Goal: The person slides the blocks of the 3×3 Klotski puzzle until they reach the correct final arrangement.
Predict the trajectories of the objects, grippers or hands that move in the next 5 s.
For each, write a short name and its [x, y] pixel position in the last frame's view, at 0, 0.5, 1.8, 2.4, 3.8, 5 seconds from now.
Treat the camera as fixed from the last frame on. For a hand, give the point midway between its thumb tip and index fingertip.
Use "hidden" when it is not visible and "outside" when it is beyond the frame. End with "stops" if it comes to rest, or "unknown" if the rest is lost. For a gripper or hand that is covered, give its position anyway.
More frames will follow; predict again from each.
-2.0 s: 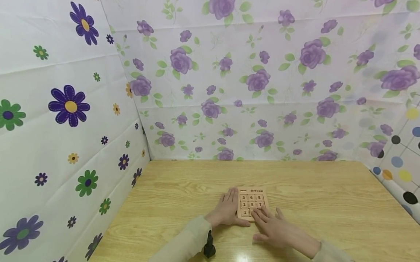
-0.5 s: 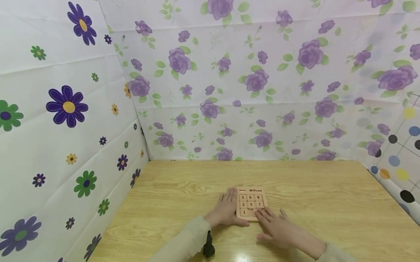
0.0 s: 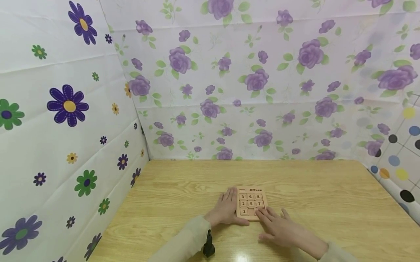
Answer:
right hand: [253, 220] [256, 221] [248, 220] [242, 219] [242, 221] unknown

